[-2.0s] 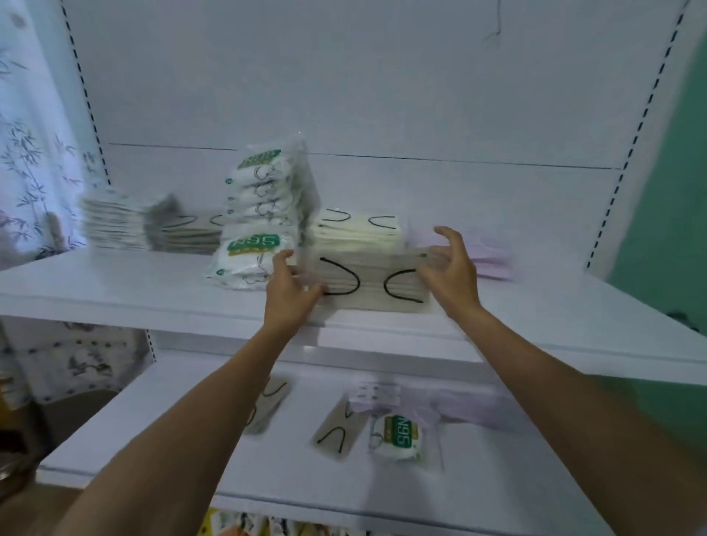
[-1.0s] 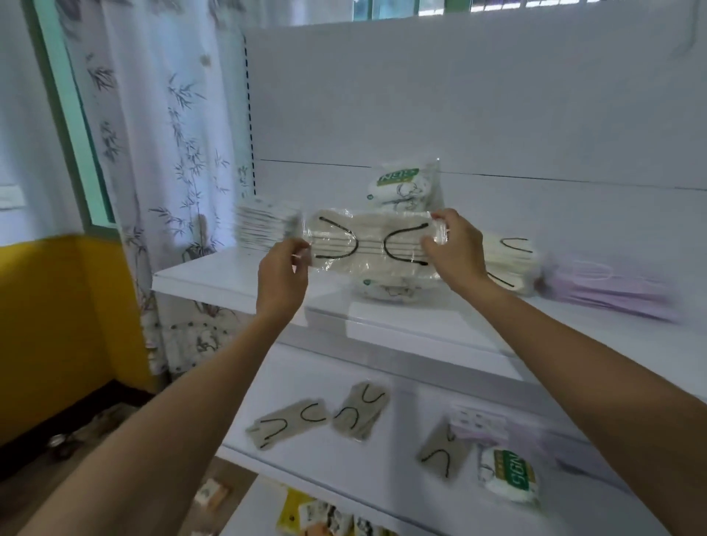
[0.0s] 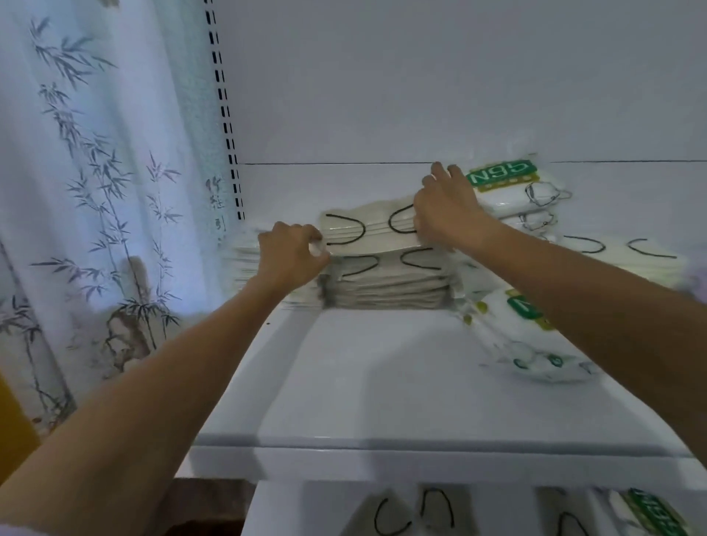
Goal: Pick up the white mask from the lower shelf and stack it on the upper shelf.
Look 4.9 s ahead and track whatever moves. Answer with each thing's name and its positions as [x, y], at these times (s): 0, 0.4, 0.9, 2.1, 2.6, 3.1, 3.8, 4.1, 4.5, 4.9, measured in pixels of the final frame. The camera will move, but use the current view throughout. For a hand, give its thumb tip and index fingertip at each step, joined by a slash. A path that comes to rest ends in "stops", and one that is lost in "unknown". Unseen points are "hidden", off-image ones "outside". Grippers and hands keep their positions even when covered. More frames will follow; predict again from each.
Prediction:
off-white wrapped mask with black ear loops: [373, 225] [385, 249] stops
off-white wrapped mask with black ear loops: [381, 519] [381, 519] [381, 519] [381, 519] [381, 519] [381, 519] outside outside outside [442, 477]
left hand: [327, 246]/[320, 232] [339, 260]/[338, 246] [325, 259]/[318, 237] [377, 366]/[363, 331] outside outside outside outside outside [432, 501]/[408, 472]
right hand: [424, 209]/[428, 199] [420, 240]/[429, 226] [413, 246]/[422, 231] [452, 307]/[450, 258] outside/[448, 510] outside outside outside outside [457, 502]/[467, 478]

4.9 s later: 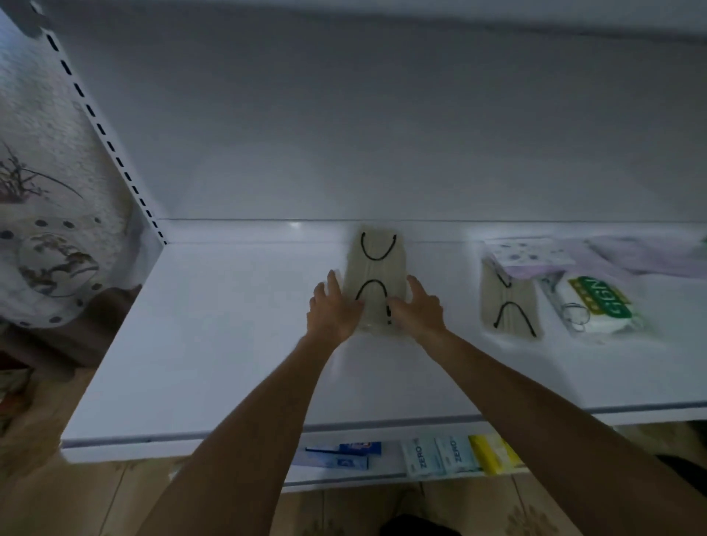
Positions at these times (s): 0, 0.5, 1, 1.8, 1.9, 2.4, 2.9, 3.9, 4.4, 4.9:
off-white wrapped mask with black ear loops: [376, 276] [361, 314] [301, 340] [332, 326] [333, 328] [324, 330] [363, 346] hidden outside outside
left hand: [360, 299]/[334, 273] [324, 324]/[264, 288] [269, 344]/[258, 317] [282, 338]/[261, 324] [273, 352]/[260, 341] [231, 356]/[236, 334] outside/[93, 391] unknown
right hand: [389, 297]/[405, 275] [392, 324]/[387, 308] [356, 347]/[330, 307] [378, 334]/[391, 311] [386, 342]/[398, 339] [402, 332]/[402, 274] [663, 351]/[547, 227] unknown

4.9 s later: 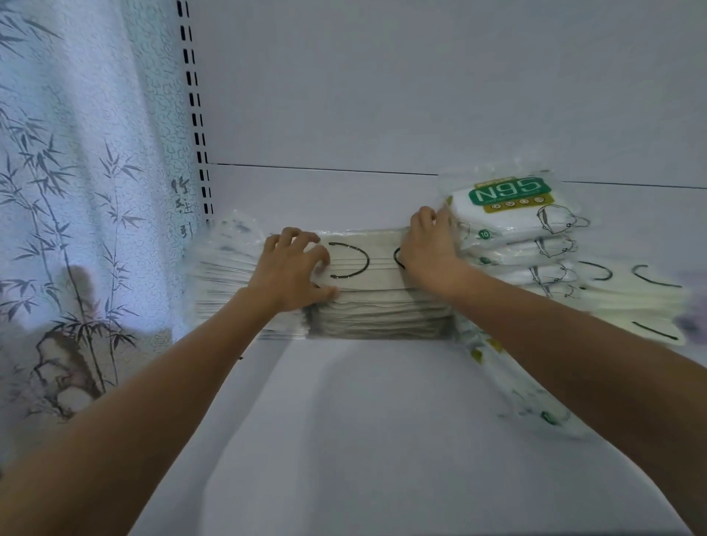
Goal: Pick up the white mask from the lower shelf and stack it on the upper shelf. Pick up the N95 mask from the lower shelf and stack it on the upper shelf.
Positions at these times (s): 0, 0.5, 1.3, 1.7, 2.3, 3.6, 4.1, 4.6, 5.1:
left hand: [340, 287]/[329, 257] [336, 286]/[320, 250] [356, 288]/[346, 258] [508, 385]/[461, 327] outside outside outside outside outside
right hand: [413, 250]/[417, 235] [404, 273]/[400, 276] [405, 243]/[402, 206] [535, 301]/[537, 254] outside outside outside outside outside

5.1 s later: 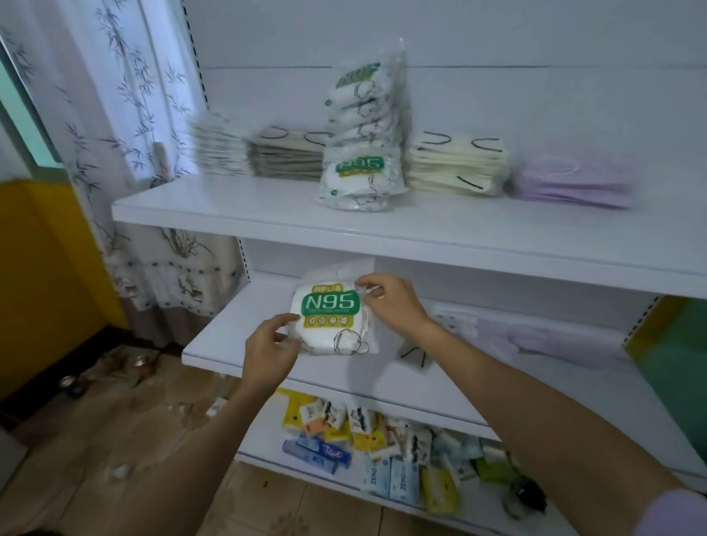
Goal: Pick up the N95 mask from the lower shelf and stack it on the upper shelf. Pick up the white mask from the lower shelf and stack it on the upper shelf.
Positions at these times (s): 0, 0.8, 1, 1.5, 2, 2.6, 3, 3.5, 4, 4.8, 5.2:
N95 mask in green-labelled packet: [330, 313] [342, 147] [355, 146] [356, 157] stops
off-white wrapped mask with black ear loops: [415, 353] [415, 353] [415, 353] [415, 353] [415, 353] [415, 353] [415, 353] [418, 344] [410, 373] [406, 355] [408, 356]
left hand: [288, 341]/[297, 318] [299, 170]/[304, 145] [319, 165]/[323, 143] [324, 163]/[327, 149] [316, 220]/[322, 200] [353, 373]/[362, 355] [374, 405]/[378, 393] [434, 369]/[425, 354] [392, 377]/[392, 375] [376, 355]/[368, 353] [366, 363]/[369, 363]
right hand: [366, 292]/[356, 280] [368, 130]/[375, 120] [375, 130]/[379, 137] [373, 140]/[385, 138] [386, 168]/[398, 142] [455, 350]/[466, 329] [442, 403]/[448, 391] [456, 384]/[455, 370] [443, 372]/[443, 368] [444, 357]/[444, 351] [450, 355]/[451, 353]

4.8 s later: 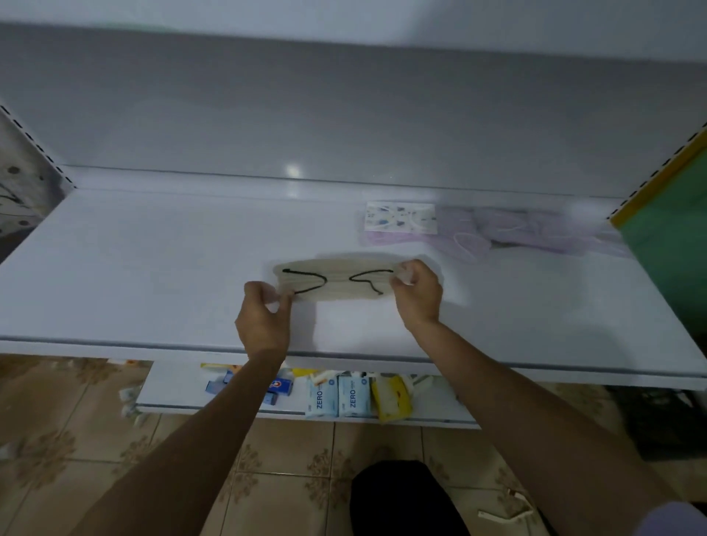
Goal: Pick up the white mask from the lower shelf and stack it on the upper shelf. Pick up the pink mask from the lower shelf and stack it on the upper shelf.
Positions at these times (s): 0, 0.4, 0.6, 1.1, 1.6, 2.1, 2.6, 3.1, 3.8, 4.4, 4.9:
off-white wrapped mask with black ear loops: [338, 280] [341, 284] [287, 304] hidden hidden outside outside outside stops
left hand: [288, 291]/[273, 291] [269, 309]/[275, 308] [192, 334]/[199, 334] unknown
right hand: [395, 277]/[394, 269] [405, 276]/[405, 271] [372, 296]/[374, 252] unknown

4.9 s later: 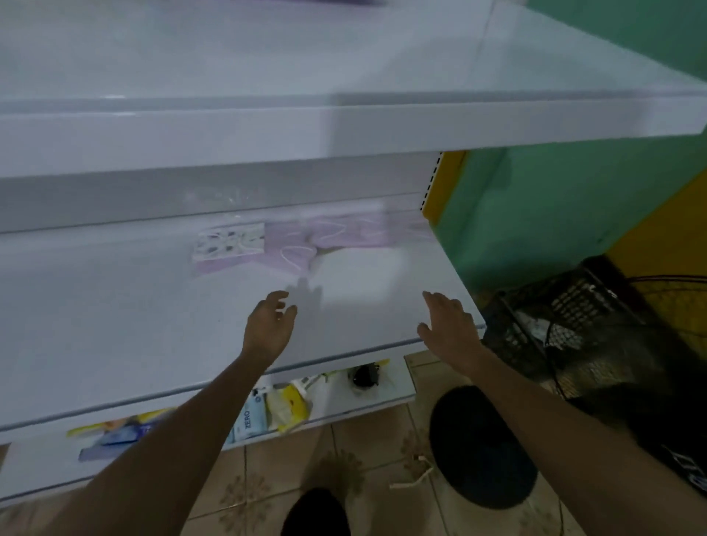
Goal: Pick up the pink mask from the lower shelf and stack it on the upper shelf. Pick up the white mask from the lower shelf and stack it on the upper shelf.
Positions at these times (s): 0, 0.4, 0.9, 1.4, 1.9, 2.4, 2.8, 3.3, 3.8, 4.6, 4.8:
pink wrapped mask: [356, 232] [356, 232] [353, 232] [354, 236] [366, 248] [388, 255] [506, 214] [531, 42] outside outside outside
left hand: [292, 305]/[288, 294] [310, 248]/[312, 244] [319, 238]/[307, 229] [321, 247]/[305, 232] [332, 258]/[318, 246] [321, 280]/[301, 241] [394, 245]/[397, 210] [272, 92]/[292, 106] outside outside outside
right hand: [420, 320]/[426, 290] [415, 250]/[421, 230] [385, 233]/[387, 219] [380, 236]/[382, 231] [398, 250]/[394, 244] [432, 259]/[456, 211] [611, 218]/[622, 151] outside outside outside outside

